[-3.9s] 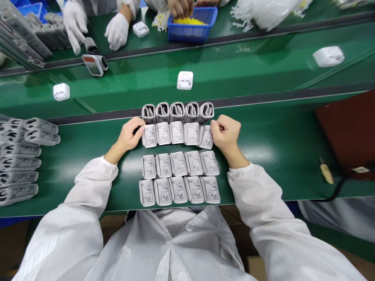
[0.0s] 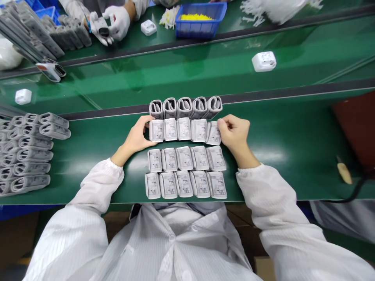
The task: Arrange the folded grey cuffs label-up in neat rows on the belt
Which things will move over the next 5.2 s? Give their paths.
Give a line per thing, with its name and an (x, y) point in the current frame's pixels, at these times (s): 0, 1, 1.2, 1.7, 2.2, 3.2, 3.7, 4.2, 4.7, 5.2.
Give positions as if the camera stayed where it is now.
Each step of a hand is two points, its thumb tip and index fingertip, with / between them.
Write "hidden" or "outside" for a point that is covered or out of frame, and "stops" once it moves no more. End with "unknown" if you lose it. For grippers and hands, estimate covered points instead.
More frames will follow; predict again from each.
folded grey cuff: (156, 130) (155, 133) (155, 134) (154, 132) (153, 132) (144, 141) (68, 156) (56, 147) (51, 144) (42, 156)
left hand: (159, 140)/(154, 121) (159, 142)/(153, 121) (159, 143)/(153, 121) (158, 141)/(154, 123) (155, 141)/(158, 129) (143, 151)/(154, 130) (76, 153)/(64, 150) (69, 144)/(46, 143) (72, 142)/(56, 138) (165, 140)/(158, 119)

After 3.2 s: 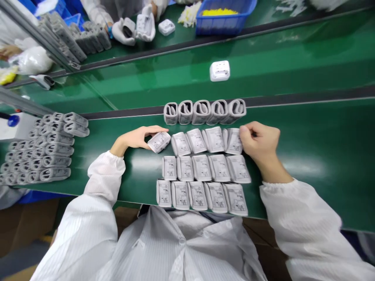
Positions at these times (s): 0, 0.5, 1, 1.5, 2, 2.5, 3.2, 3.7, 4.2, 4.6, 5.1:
row of four folded grey cuffs: (205, 140) (210, 137) (209, 137) (208, 138) (204, 134) stops
folded grey cuff: (159, 142) (87, 151) (78, 142) (75, 139) (67, 149) stops
left hand: (157, 152)/(169, 131) (95, 149)/(84, 145) (89, 140)/(70, 138) (91, 138)/(78, 133) (181, 143)/(175, 121) (177, 143)/(177, 121) (175, 142)/(177, 119) stops
right hand: (240, 130)/(243, 136) (242, 133)/(243, 134) (241, 133)/(243, 134) (239, 133)/(243, 134) (239, 128)/(238, 135) (239, 127)/(238, 134) (246, 125)/(239, 133) stops

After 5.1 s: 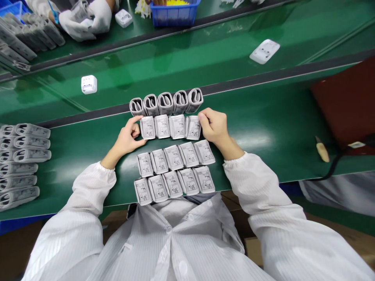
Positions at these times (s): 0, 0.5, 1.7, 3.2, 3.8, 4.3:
row of four folded grey cuffs: (170, 126) (170, 126) (170, 126) (168, 118) stops
row of five folded grey cuffs: (174, 158) (174, 158) (174, 158) (174, 158) (175, 153) (166, 149)
left hand: (145, 139)/(143, 117) (145, 139)/(142, 117) (150, 140)/(144, 115) (142, 141)/(136, 125) (146, 147)/(140, 148) (128, 135)/(130, 144)
right hand: (200, 114)/(198, 122) (199, 114)/(199, 122) (192, 115)/(199, 122) (193, 118)/(195, 122) (199, 116)/(211, 131) (193, 144)/(198, 143)

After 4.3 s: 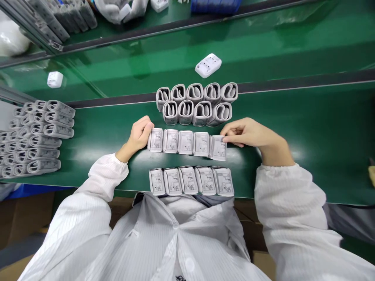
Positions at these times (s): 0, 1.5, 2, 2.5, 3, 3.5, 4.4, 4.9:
row of five folded grey cuffs: (186, 143) (190, 137) (190, 138) (189, 138) (188, 135) stops
left hand: (151, 122)/(150, 132) (157, 131)/(155, 132) (158, 132)/(158, 133) (156, 130)/(155, 132) stops
right hand: (220, 141)/(223, 141) (220, 131)/(229, 132) (221, 132)/(229, 133) (222, 132)/(229, 133) (227, 132)/(233, 133) (226, 132)/(232, 133) (225, 133)/(232, 133) (228, 129)/(231, 131)

